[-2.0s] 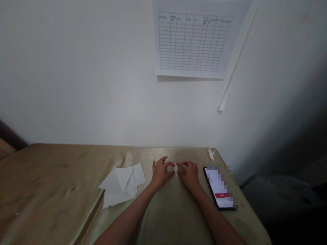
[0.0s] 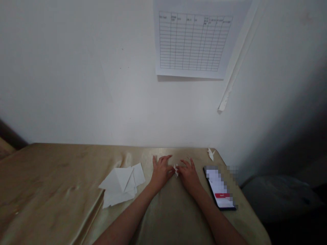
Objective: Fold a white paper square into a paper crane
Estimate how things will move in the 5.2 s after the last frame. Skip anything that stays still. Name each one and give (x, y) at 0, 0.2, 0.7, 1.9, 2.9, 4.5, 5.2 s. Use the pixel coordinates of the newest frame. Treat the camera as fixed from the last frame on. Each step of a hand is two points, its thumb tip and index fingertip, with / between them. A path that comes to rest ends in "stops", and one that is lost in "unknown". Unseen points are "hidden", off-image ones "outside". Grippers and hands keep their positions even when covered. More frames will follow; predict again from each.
left hand: (173, 173)/(174, 172) (173, 173)/(175, 172) (173, 173)/(174, 172) (174, 174)/(177, 172) (173, 173)/(174, 171) (173, 172)/(173, 164) (175, 171)/(176, 167)

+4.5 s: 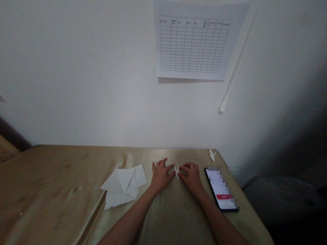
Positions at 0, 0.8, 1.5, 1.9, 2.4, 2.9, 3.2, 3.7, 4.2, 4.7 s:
left hand: (174, 173)/(174, 165) (176, 172)/(177, 168) (177, 171)/(177, 169) (177, 171)/(177, 169) (177, 171)/(177, 169) (177, 172)/(177, 169) (177, 172)/(178, 170) (176, 172)/(176, 173) stops

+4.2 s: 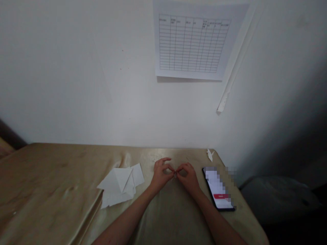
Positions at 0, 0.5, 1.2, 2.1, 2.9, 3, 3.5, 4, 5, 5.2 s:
right hand: (178, 173)/(177, 173) (179, 172)/(178, 172) (179, 173)/(179, 173) (178, 172)/(176, 172) (177, 173)/(176, 173) (178, 171)/(177, 171) (178, 171)/(176, 169) (177, 170)/(175, 164) (176, 170)/(177, 170) (176, 170)/(177, 171)

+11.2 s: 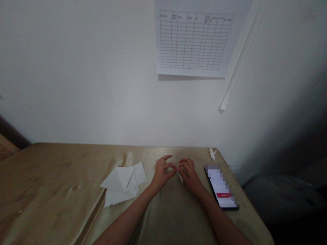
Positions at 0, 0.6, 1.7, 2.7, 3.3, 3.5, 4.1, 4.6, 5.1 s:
small white paper crane: (180, 175) (176, 167) (175, 172) stops
left hand: (176, 170)/(176, 168) (171, 164)/(171, 165) unknown

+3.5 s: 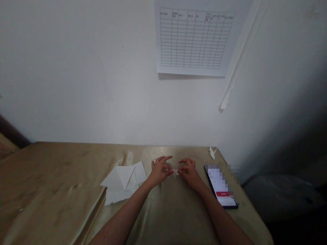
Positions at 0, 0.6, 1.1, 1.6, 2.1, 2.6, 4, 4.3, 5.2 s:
small white paper crane: (176, 172) (175, 172) (175, 171) (175, 171) (174, 171) (174, 169) (200, 150) (204, 152) (207, 152)
left hand: (174, 173)/(172, 174) (172, 172)/(172, 173) (172, 171)/(171, 172) (171, 171)/(171, 171) (170, 171)/(169, 171) (169, 168)/(167, 168) (167, 171)/(166, 164) stops
right hand: (178, 171)/(179, 174) (179, 171)/(179, 174) (179, 170)/(180, 173) (179, 170)/(180, 173) (178, 171)/(179, 173) (181, 170)/(182, 171) (206, 154)/(206, 156) (208, 153)/(213, 157) (212, 155)/(216, 156)

